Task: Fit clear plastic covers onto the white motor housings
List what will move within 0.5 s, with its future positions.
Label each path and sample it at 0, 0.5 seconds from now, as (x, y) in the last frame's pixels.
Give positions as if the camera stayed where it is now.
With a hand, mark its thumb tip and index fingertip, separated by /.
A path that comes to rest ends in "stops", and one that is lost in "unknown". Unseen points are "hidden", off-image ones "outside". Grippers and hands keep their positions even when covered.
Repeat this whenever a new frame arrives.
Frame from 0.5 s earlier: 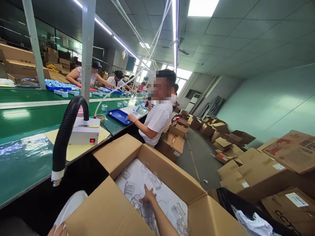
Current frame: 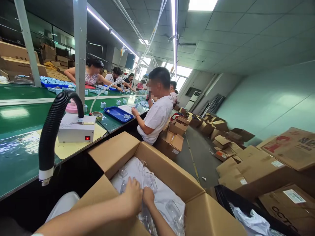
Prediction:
left hand: (141, 210)/(142, 191) (152, 187)/(148, 166)

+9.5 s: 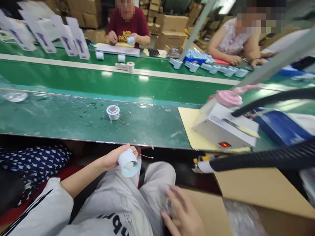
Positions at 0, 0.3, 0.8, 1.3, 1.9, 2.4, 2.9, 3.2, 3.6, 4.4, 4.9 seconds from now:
white motor housing with wires: (128, 163) (146, 184) (159, 187) (162, 188) (163, 194) (162, 196) (162, 197) (161, 192) (162, 191) (179, 179) (178, 191)
clear plastic cover: (170, 206) (172, 176) (178, 193) (170, 196) (173, 201) (168, 202) (168, 202) (165, 195) (165, 195) (181, 184) (199, 227)
left hand: (133, 146)/(133, 160) (160, 184)/(157, 188) (157, 202)/(169, 187) (158, 205)/(174, 179) (152, 209)/(176, 184) (151, 210)/(175, 187) (151, 209)/(176, 190) (157, 207)/(171, 183) (158, 206)/(171, 178) (177, 187)/(181, 167) (181, 189)/(176, 181)
right hand: (167, 213)/(163, 194) (170, 184)/(160, 172) (174, 190)/(173, 200) (165, 205)/(168, 190) (172, 206)/(172, 188) (180, 196)/(170, 192) (180, 187)/(162, 198) (174, 195)/(168, 188) (166, 203)/(171, 192) (176, 188)/(184, 184) (192, 232)/outside

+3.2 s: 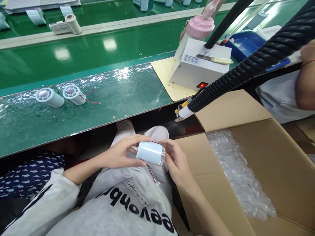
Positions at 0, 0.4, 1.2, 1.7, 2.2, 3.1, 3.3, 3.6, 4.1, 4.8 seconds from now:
white motor housing with wires: (150, 153) (150, 152) (165, 135) (163, 146) (188, 158) (181, 165) (185, 169) (176, 162) (167, 158) (168, 156)
clear plastic cover: (154, 154) (153, 154) (168, 138) (186, 164) (255, 214) hidden hidden hidden hidden hidden
left hand: (148, 167)/(156, 142) (148, 166)/(155, 138) (163, 142)/(164, 124) (163, 143)/(161, 138) (191, 162)/(186, 146) (180, 183)/(176, 151) (183, 186)/(177, 153) (176, 178)/(169, 148) (169, 173)/(161, 146) (167, 169)/(161, 145)
right hand: (162, 150)/(157, 147) (157, 160)/(157, 149) (165, 143)/(171, 137) (182, 170)/(195, 174) (235, 215)/outside unknown

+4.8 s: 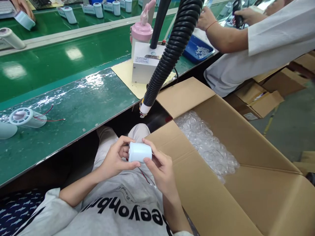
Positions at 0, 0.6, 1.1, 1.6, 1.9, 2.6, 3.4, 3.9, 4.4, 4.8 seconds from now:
white motor housing with wires: (140, 153) (140, 155) (137, 155) (138, 154) (134, 154) (111, 154) (120, 151) (126, 150) (126, 156) (127, 157)
left hand: (142, 165)/(134, 144) (143, 168)/(134, 148) (141, 169)/(132, 149) (140, 167)/(138, 144) (136, 159)/(138, 145) (110, 139)/(116, 145) (127, 156)/(126, 145) (127, 161)/(132, 140) (124, 172)/(131, 142) (124, 174)/(131, 143)
right hand: (143, 156)/(141, 140) (151, 144)/(139, 147) (141, 151)/(137, 146) (145, 155)/(140, 144) (172, 130)/(161, 134) (184, 123)/(189, 128) (123, 157)/(128, 160) (133, 149)/(133, 149) (134, 163)/(130, 150) (134, 163)/(132, 148)

